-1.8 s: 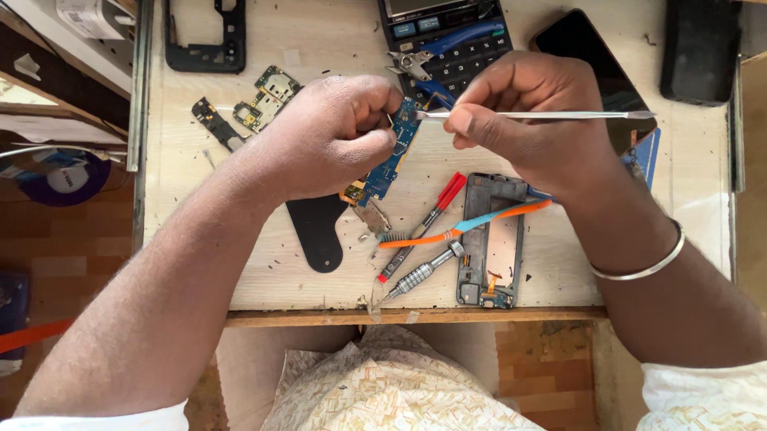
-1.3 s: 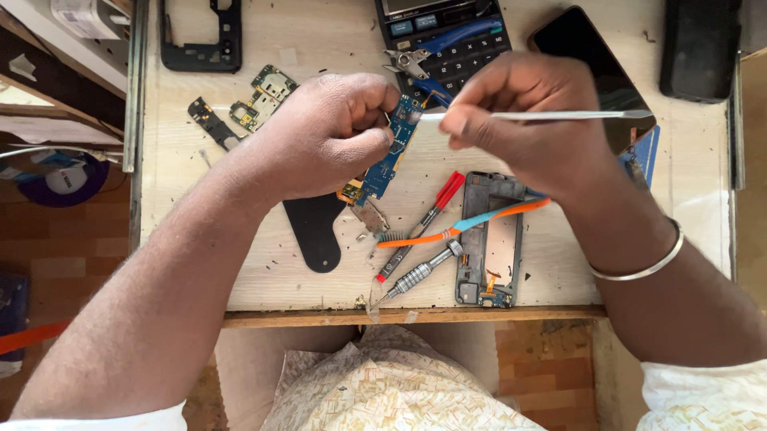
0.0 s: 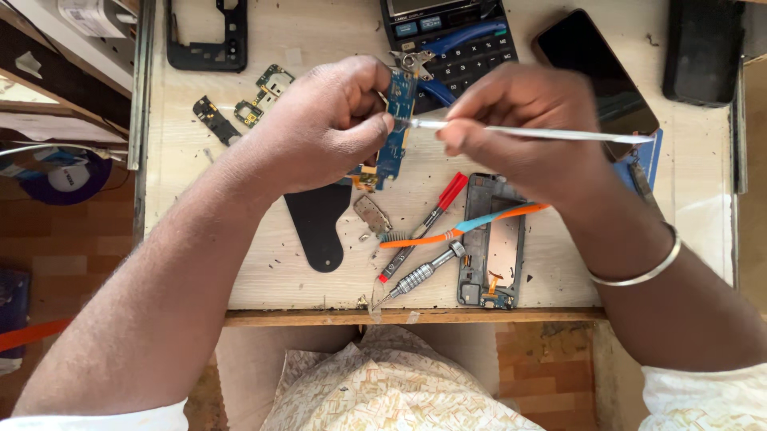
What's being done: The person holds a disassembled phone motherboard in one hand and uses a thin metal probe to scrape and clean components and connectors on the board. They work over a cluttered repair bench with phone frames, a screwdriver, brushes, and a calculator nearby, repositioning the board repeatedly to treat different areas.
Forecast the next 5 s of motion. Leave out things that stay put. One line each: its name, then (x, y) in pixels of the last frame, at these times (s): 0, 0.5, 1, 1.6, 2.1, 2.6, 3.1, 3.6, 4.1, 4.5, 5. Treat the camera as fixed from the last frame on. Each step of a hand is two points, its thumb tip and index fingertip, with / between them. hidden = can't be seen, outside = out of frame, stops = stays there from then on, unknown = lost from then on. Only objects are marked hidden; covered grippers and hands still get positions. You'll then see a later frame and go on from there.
blue phone circuit board: (393, 127) (401, 125) (394, 113) (395, 112) (395, 112) (390, 105) (394, 92) (391, 95) (395, 102) stops
thin metal probe: (532, 132) (528, 130) (526, 131) (515, 142) (519, 135) (537, 114) (525, 137) (524, 124) (529, 125) (524, 125) (517, 136)
left hand: (387, 124)/(384, 110) (390, 137)/(397, 110) (387, 115)/(390, 88) (387, 115)/(387, 91) (387, 117)/(387, 92) (380, 112)/(378, 86) (400, 127)/(396, 56) (384, 122)/(395, 108) (388, 129)/(397, 114) stops
right hand: (452, 129)/(462, 121) (453, 129)/(457, 122) (445, 140)/(449, 131) (441, 141)/(446, 133) (442, 136)/(447, 128) (455, 109)/(449, 99) (446, 119)/(446, 99) (442, 128)/(443, 117) (441, 138)/(437, 121) (437, 136)/(434, 122) (434, 140)/(436, 122)

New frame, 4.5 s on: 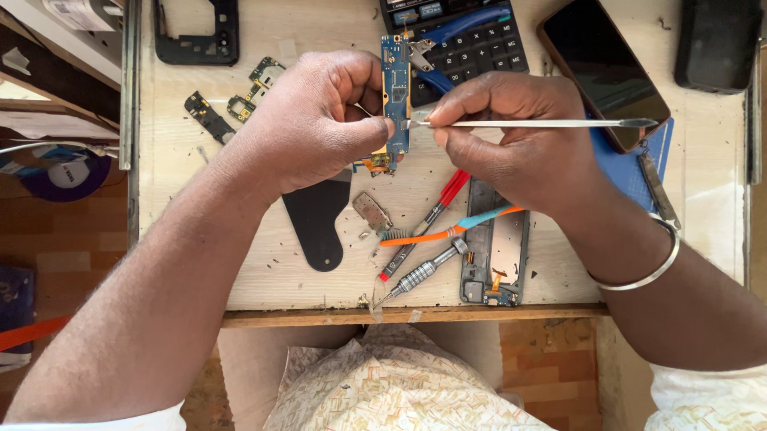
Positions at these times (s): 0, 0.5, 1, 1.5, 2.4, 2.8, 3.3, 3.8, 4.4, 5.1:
blue phone circuit board: (397, 101) (398, 103) (405, 109) (407, 106) (391, 78) (377, 56) (379, 63) (376, 64) (377, 66) (369, 72)
thin metal probe: (532, 123) (525, 135) (528, 140) (530, 145) (546, 128) (533, 116) (551, 95) (539, 103) (541, 99) (527, 125)
left hand: (386, 130)/(397, 112) (390, 131)/(401, 116) (389, 141)/(404, 126) (395, 137)/(405, 127) (404, 104)/(406, 77) (395, 88)/(395, 57) (393, 94)/(392, 65) (393, 95)/(392, 69) (391, 97)/(396, 69) (368, 103)/(379, 77)
right hand: (441, 135)/(438, 120) (437, 140)/(439, 120) (441, 143)/(444, 123) (441, 146)/(444, 128) (446, 128)/(454, 117) (442, 119)/(455, 111) (453, 101)/(469, 93) (448, 113)/(465, 105) (450, 109)/(465, 103) (435, 116)/(443, 104)

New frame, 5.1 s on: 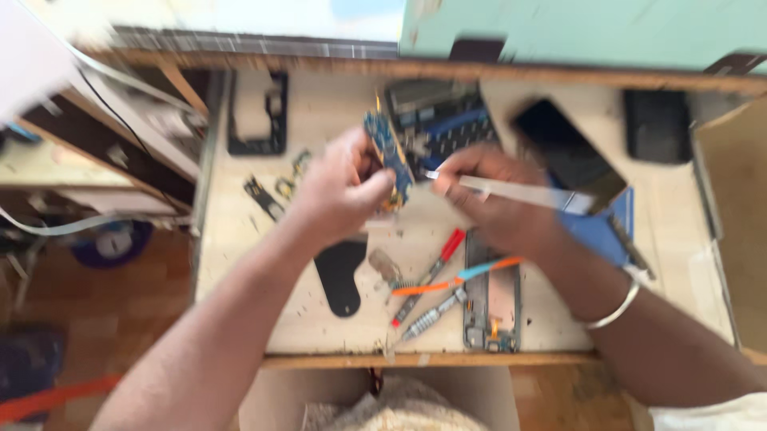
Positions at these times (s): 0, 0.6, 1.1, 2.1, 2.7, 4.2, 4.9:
blue phone circuit board: (388, 156) (316, 202) (156, 299) (441, 166) (397, 170) (369, 163) (363, 174)
thin metal probe: (508, 189) (377, 402) (435, 348) (539, 250) (486, 250) (472, 225) (477, 228)
left hand: (388, 177)/(395, 158) (351, 203)/(330, 188) (200, 279)/(180, 259) (469, 182)/(458, 152) (423, 177)/(414, 152) (408, 167)/(396, 151) (399, 176)/(395, 157)
right hand: (438, 185)/(444, 176) (318, 353)/(318, 331) outside (471, 177)/(455, 147) (448, 187)/(449, 158) (404, 203)/(408, 189) (402, 200)/(408, 186)

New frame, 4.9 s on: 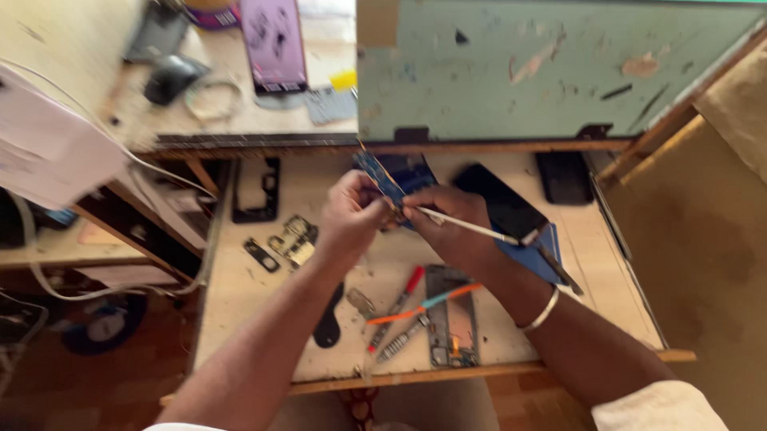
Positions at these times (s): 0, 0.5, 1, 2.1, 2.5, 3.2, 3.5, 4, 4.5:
blue phone circuit board: (380, 180) (374, 177) (376, 180) (386, 182) (385, 181) (392, 183) stops
thin metal probe: (463, 224) (455, 216) (454, 217) (467, 204) (461, 210) (451, 215) stops
left hand: (404, 179)/(400, 167) (392, 183)/(388, 175) (392, 188)/(388, 182) (403, 190)/(401, 182) (400, 186)/(396, 182) (405, 197)/(396, 187) (409, 198)/(402, 190) (397, 195)/(398, 193) (400, 196)/(402, 196)
right hand: (405, 209)/(408, 199) (402, 204)/(405, 193) (402, 208)/(404, 200) (418, 191)/(420, 183) (413, 201)/(420, 194) (408, 203)/(415, 196) (412, 199)/(420, 192) stops

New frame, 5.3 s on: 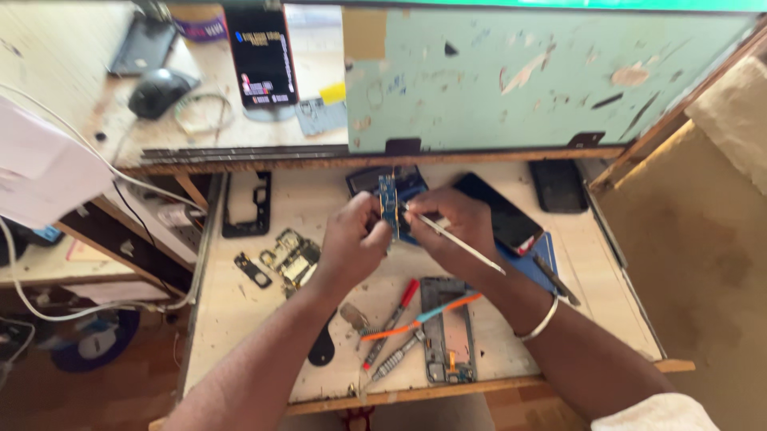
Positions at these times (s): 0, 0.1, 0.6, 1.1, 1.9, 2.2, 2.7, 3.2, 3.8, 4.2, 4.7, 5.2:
blue phone circuit board: (389, 206) (390, 206) (375, 207) (340, 202) (321, 215) (314, 214) (324, 210) (318, 208) (311, 206) (311, 212) (303, 218) (277, 229)
thin metal probe: (454, 239) (453, 242) (421, 202) (374, 246) (324, 284) stops
smartphone in brown case with strap: (500, 213) (500, 213) (500, 213) (500, 213) (460, 218) (435, 216) (350, 282) (333, 261) (349, 228) (356, 235) (375, 219) hidden
left hand: (396, 208)/(394, 207) (396, 208)/(396, 206) (371, 194)/(378, 198) (335, 193)/(343, 204) (324, 188)/(326, 188) (317, 188)/(320, 189) (334, 196)/(336, 201) (331, 195)/(353, 205) (321, 198)/(324, 198) (313, 198)/(316, 199) (307, 194)/(310, 189) (282, 195)/(287, 192)
right hand: (406, 215)/(412, 206) (405, 215)/(412, 207) (393, 221)/(418, 236) (375, 272)/(398, 263) (442, 246)/(452, 190) (417, 249)/(415, 189) (354, 276)/(334, 265) (376, 299)/(328, 228) (360, 272)/(353, 206) (353, 260)/(357, 211) (451, 214)/(380, 187) outside

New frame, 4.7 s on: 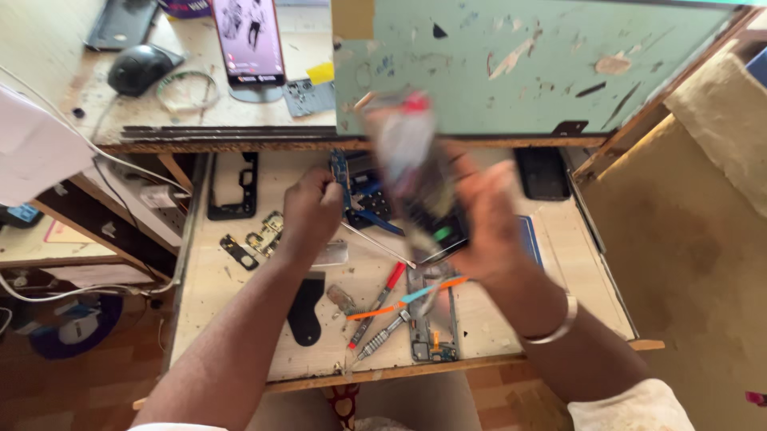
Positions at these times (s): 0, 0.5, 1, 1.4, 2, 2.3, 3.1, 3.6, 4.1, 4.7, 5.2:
blue phone circuit board: (340, 177) (322, 183) (332, 181) (335, 171) (361, 169) (357, 170) (356, 172) (251, 86) (255, 64) (342, 184) (293, 133)
thin metal probe: (376, 243) (376, 243) (366, 243) (414, 166) (427, 193) (428, 188) (426, 197) (415, 212) (419, 212) (408, 229) (415, 216)
left hand: (346, 153)/(347, 149) (330, 148)/(332, 147) (337, 156)/(340, 157) (339, 153)/(345, 159) (375, 172)/(370, 166) (371, 171)/(367, 166) (367, 177)/(364, 173) (271, 75)/(263, 57) (278, 71)/(272, 65) (356, 188)/(358, 177) (308, 121)/(302, 108)
right hand: (505, 165)/(424, 144) outside (368, 275)/(381, 250) (403, 187)/(408, 207) (380, 184)/(384, 177) (379, 184)/(382, 176) (381, 188)/(384, 183) (366, 193)/(364, 187) (372, 191)/(371, 182) (370, 216)/(365, 203) (374, 201)/(372, 190)

